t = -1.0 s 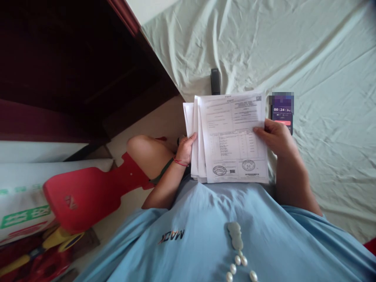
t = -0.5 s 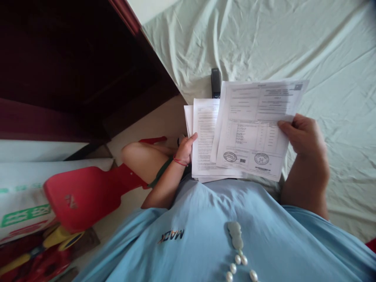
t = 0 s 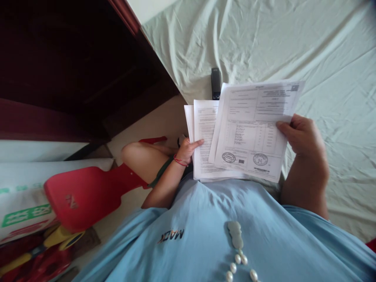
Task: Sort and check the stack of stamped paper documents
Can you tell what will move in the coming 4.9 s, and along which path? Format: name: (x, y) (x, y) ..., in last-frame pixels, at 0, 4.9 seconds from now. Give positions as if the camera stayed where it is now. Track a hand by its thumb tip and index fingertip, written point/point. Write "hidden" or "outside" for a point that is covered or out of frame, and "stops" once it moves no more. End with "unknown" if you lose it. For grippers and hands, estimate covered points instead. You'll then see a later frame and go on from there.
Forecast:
stack of stamped paper documents: (240, 135) (226, 142)
left hand: (206, 141)/(206, 137) (201, 134)/(206, 138)

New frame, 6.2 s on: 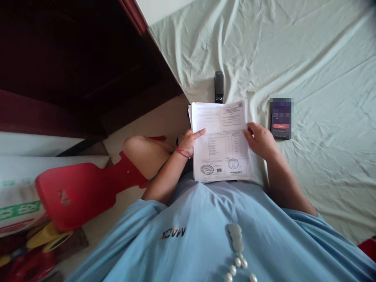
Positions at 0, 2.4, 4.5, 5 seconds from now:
stack of stamped paper documents: (220, 141) (255, 90) (259, 99) (230, 134)
left hand: (208, 130)/(208, 127) (217, 117)/(219, 97) unknown
right hand: (245, 130)/(243, 130) (258, 112)/(257, 92) (251, 112)/(254, 104) (243, 131)/(239, 130)

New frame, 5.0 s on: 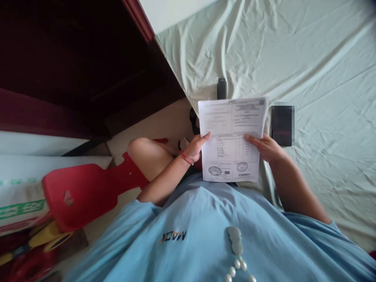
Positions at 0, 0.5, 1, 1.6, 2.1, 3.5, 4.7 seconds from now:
stack of stamped paper documents: (231, 139) (233, 149) (235, 152) (237, 153) (234, 154) (236, 144) (230, 150)
left hand: (212, 134)/(218, 134) (219, 138)/(222, 141) (219, 132)/(224, 138) (222, 121)/(227, 132) (221, 123)/(222, 132) (221, 133)/(219, 142) (210, 143)/(210, 149)
right hand: (245, 137)/(240, 135) (263, 119)/(266, 107) (230, 110)/(227, 117) (227, 112)/(218, 109) (227, 115)/(226, 120) (209, 79)/(205, 68) (234, 90)/(229, 84)

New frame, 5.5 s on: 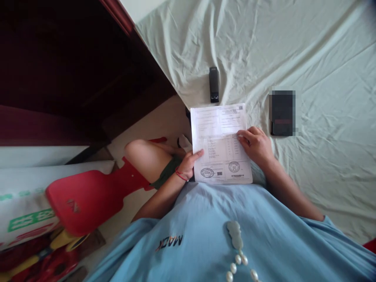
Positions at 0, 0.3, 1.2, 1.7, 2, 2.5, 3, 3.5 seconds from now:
stack of stamped paper documents: (221, 144) (219, 145) (227, 134) (227, 134) stops
left hand: (205, 150)/(208, 150) (205, 154)/(208, 154) (210, 147)/(212, 147) (214, 148)/(214, 147) stops
right hand: (240, 137)/(236, 135) (243, 137)/(244, 128) (250, 124)/(252, 132) (249, 124)/(250, 126) (247, 125)/(249, 130) (247, 125)/(248, 129) (246, 126)/(246, 131) (246, 126)/(245, 129)

